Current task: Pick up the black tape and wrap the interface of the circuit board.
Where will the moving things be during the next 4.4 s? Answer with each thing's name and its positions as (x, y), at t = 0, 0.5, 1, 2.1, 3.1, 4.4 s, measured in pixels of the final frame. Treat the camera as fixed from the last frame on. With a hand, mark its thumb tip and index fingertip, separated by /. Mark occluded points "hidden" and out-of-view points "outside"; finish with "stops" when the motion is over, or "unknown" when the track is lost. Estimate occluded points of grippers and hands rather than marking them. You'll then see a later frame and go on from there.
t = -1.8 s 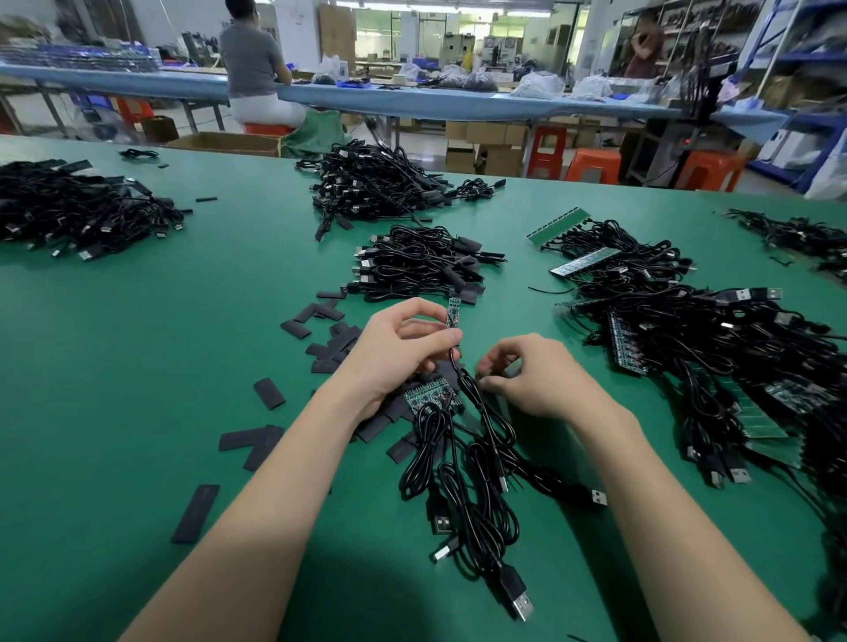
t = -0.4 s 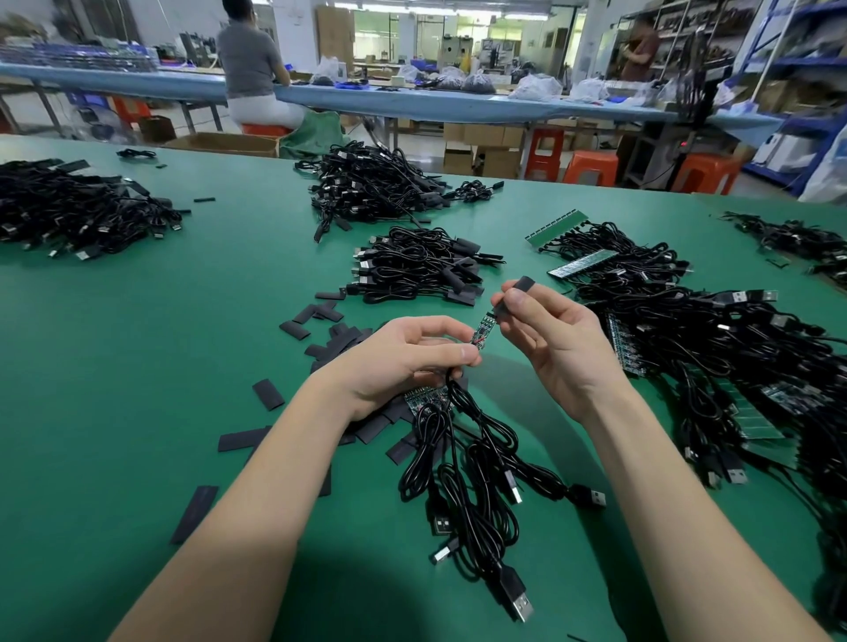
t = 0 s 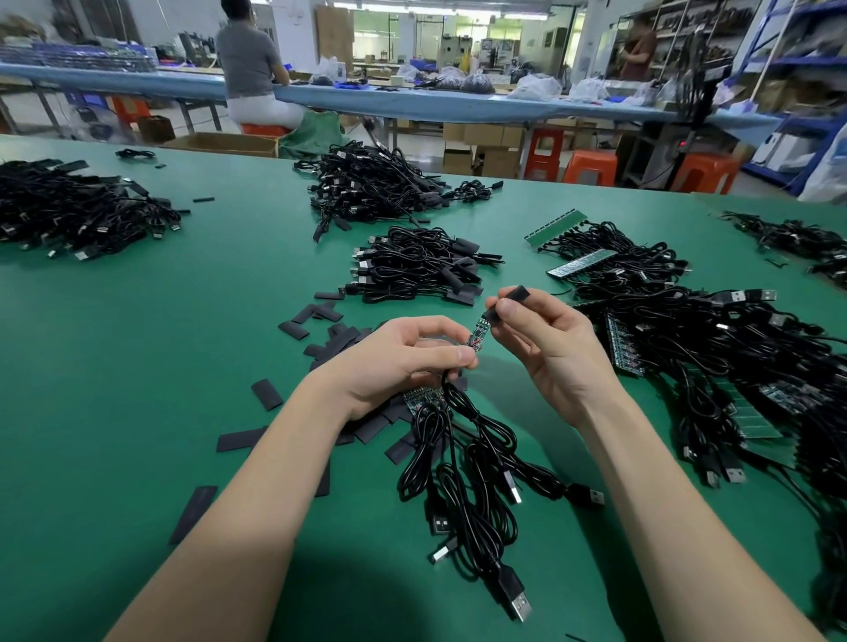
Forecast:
black tape sleeve: (508, 302) (506, 303) (497, 317) (516, 311) (519, 315) (507, 322)
left hand: (472, 361)/(471, 350) (473, 364)/(470, 354) (466, 374)/(466, 361) (490, 338)/(487, 331) (496, 342)/(493, 327) (495, 347)/(484, 336)
right hand: (503, 308)/(499, 295) (499, 311)/(499, 292) (493, 324)/(485, 308) (509, 311)/(502, 311) (514, 322)/(497, 309) (495, 326)/(486, 323)

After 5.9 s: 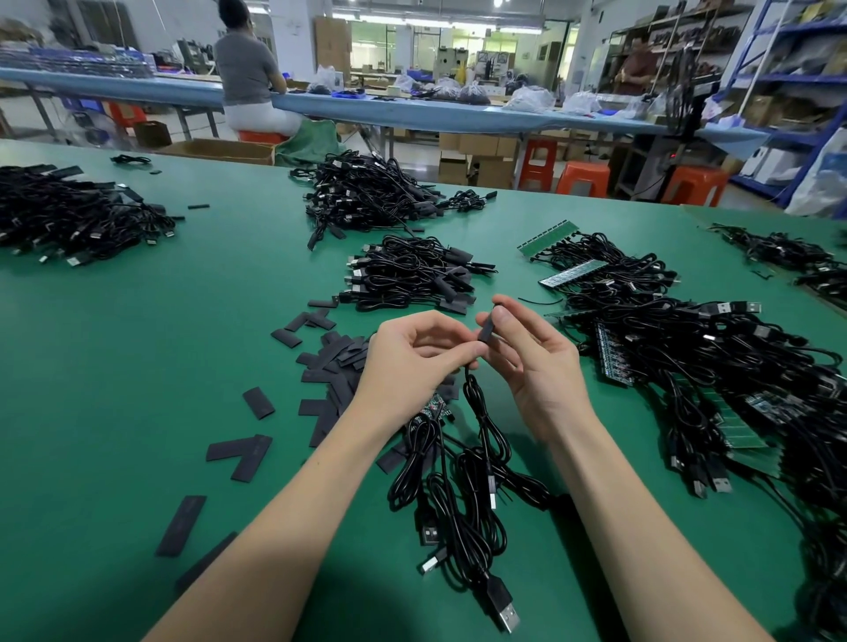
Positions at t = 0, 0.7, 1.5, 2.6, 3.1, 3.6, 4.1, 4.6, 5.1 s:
black USB cable with small circuit board: (486, 426) (485, 427) (484, 360) (416, 265) hidden hidden hidden hidden hidden
black tape sleeve: (488, 327) (486, 330) (547, 320) (460, 257) hidden hidden hidden hidden hidden
black USB cable with small circuit board: (413, 461) (413, 461) (413, 461) (413, 461) (413, 461) (419, 457) (429, 446) (445, 414) (446, 405)
black USB cable with small circuit board: (466, 526) (466, 526) (466, 526) (466, 526) (466, 526) (473, 530) (476, 523) (471, 487) (466, 502)
circuit board strip with attached black cables: (430, 409) (430, 409) (430, 409) (430, 409) (430, 409) (437, 387) (464, 381) (468, 338) (467, 338)
left hand: (484, 350)/(473, 343) (483, 351)/(473, 344) (490, 345)/(488, 347) (457, 266)/(453, 258) (447, 302)/(456, 311) (445, 307)/(451, 318) (469, 328)/(472, 340) (484, 348)/(492, 337) (491, 352)/(504, 346)
right hand: (497, 315)/(491, 301) (491, 314)/(488, 304) (560, 304)/(550, 307) (518, 333)/(507, 337) (453, 356)/(457, 370) (424, 407)/(448, 383) (474, 369)/(466, 367) (485, 336)/(482, 335) (491, 341)/(480, 343)

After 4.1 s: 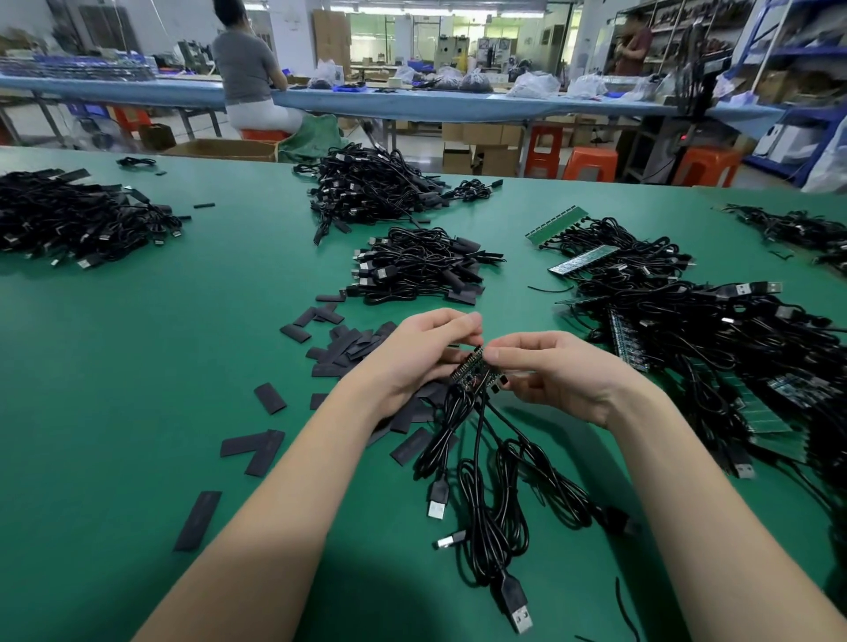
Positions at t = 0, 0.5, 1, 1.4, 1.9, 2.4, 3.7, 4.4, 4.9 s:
black USB cable with small circuit board: (442, 437) (457, 405) (459, 395) (519, 401) (462, 354) (418, 348) (422, 358) (421, 359) (414, 356)
black tape sleeve: hidden hidden hidden (456, 434) (456, 434) (441, 428) (501, 286) (524, 274) (519, 278)
black USB cable with small circuit board: (492, 514) (486, 478) (482, 492) (500, 491) stops
circuit board strip with attached black cables: (476, 371) (479, 327) (478, 326) (516, 353) (512, 393) stops
left hand: (479, 317)/(483, 330) (496, 337)/(503, 326) (503, 341)/(516, 335) (532, 364)/(525, 350) (483, 303)/(479, 299) (461, 298)/(454, 290) (471, 313)/(477, 303) stops
right hand: (486, 358)/(477, 356) (496, 324)/(493, 323) (503, 328)/(491, 331) (532, 299)/(543, 305) (503, 284)/(507, 285) (430, 438)/(430, 409) (491, 301)/(498, 278) (522, 275)/(527, 266) (512, 283)/(525, 271)

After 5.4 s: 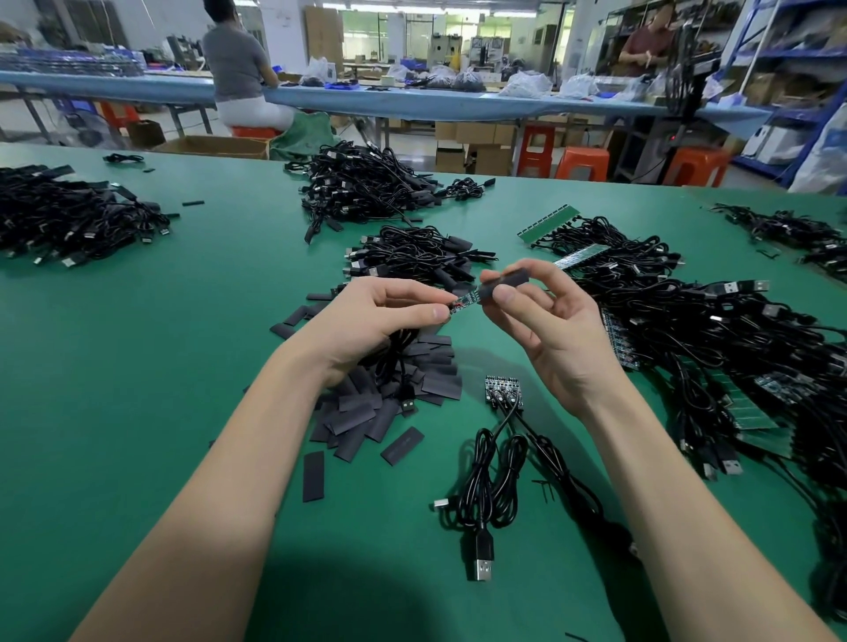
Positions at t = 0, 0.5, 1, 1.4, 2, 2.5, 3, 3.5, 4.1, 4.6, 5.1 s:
black USB cable with small circuit board: (394, 355) (394, 354) (403, 356) (419, 360) (437, 359) (440, 360) (440, 355) (440, 356) (441, 353) (455, 328) (417, 239)
black tape sleeve: (504, 283) (499, 290) (493, 295) (504, 288) (497, 296) (496, 302) (487, 293) (482, 297) (480, 296) (501, 265) (455, 220)
left hand: (446, 313)/(456, 302) (449, 314)/(457, 303) (460, 313)/(451, 309) (472, 313)/(469, 311) (475, 320)/(465, 315) (470, 326)/(464, 319) (468, 319)/(460, 315) (470, 316)/(463, 314) (469, 315)/(463, 313) (466, 307)/(473, 294) (422, 218)/(438, 216)
right hand: (500, 293)/(510, 271) (485, 301)/(491, 280) (485, 307)/(487, 290) (503, 291)/(499, 278) (489, 298)/(485, 290) (488, 306)/(480, 296) (489, 290)/(483, 262) (491, 285)/(484, 262) (493, 284)/(487, 265) (532, 273)/(522, 270) (498, 340)/(493, 354)

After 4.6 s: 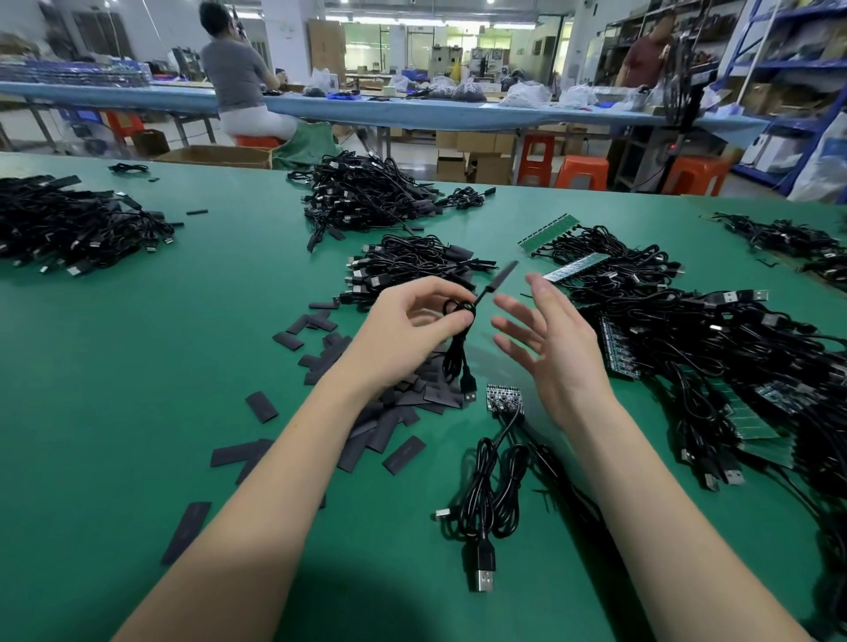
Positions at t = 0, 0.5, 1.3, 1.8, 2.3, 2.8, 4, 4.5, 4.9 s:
black USB cable with small circuit board: (457, 338) (418, 249) (417, 263) hidden hidden hidden hidden hidden hidden
black tape sleeve: (502, 275) (456, 231) hidden hidden hidden hidden hidden hidden hidden
black USB cable with small circuit board: (492, 495) (492, 495) (492, 495) (492, 495) (491, 497) (481, 466) (483, 469) (468, 462) (463, 460)
circuit board strip with attached black cables: (504, 398) (504, 398) (504, 398) (504, 398) (502, 386) (484, 339) (530, 393) stops
left hand: (467, 317)/(474, 304) (423, 228)/(439, 226) (445, 279)/(429, 246) (493, 345)/(480, 348) (474, 345)/(467, 354) (481, 322)/(489, 323) (506, 359)/(509, 356) (458, 324)/(458, 310) (454, 323)/(453, 308)
right hand: (532, 283)/(522, 280) (499, 349)/(494, 363) (499, 350)/(493, 366) (494, 357)/(500, 367) (482, 397)/(506, 375) (485, 325)/(479, 324) (490, 309)/(502, 305) (473, 333)/(473, 338) (453, 387)/(458, 383)

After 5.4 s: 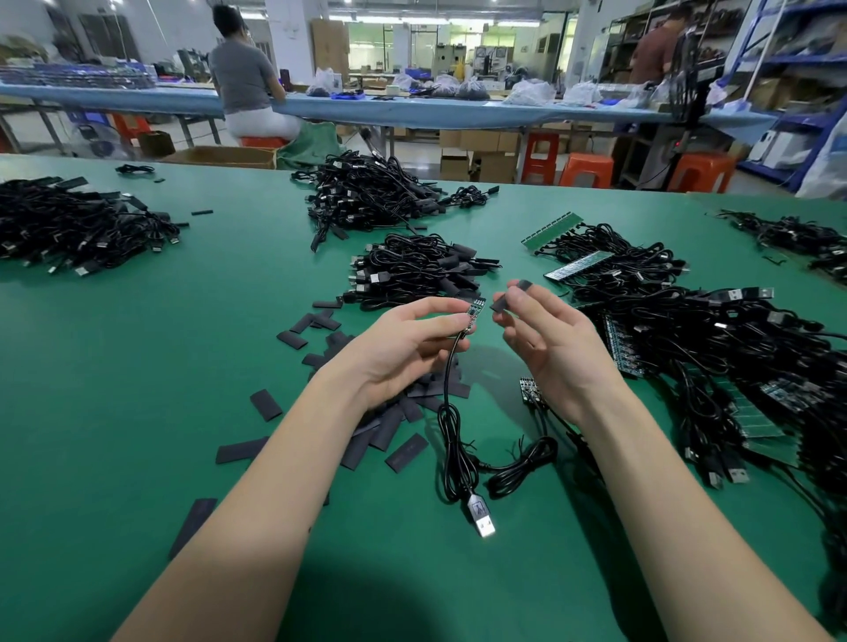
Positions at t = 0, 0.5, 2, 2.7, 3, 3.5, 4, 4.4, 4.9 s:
black USB cable with small circuit board: (466, 458) (463, 458) (460, 454) (454, 445) stops
black tape sleeve: (511, 295) (515, 293) (511, 309) (519, 314) (512, 319) (494, 304) (494, 307) (492, 307) (488, 313)
left hand: (470, 322)/(473, 310) (475, 327)/(480, 315) (482, 338)/(474, 324) (492, 338)/(490, 335) (493, 339)/(486, 333) (479, 329)/(472, 324) (482, 334)/(474, 325) (481, 339)/(474, 326) (479, 344)/(474, 330)
right hand: (512, 293)/(508, 287) (513, 292)/(511, 291) (508, 312)/(504, 307) (512, 319)/(502, 314) (503, 325)/(492, 320) (494, 302)/(492, 279) (491, 303)/(495, 284) (489, 304)/(498, 281) (486, 305)/(491, 285)

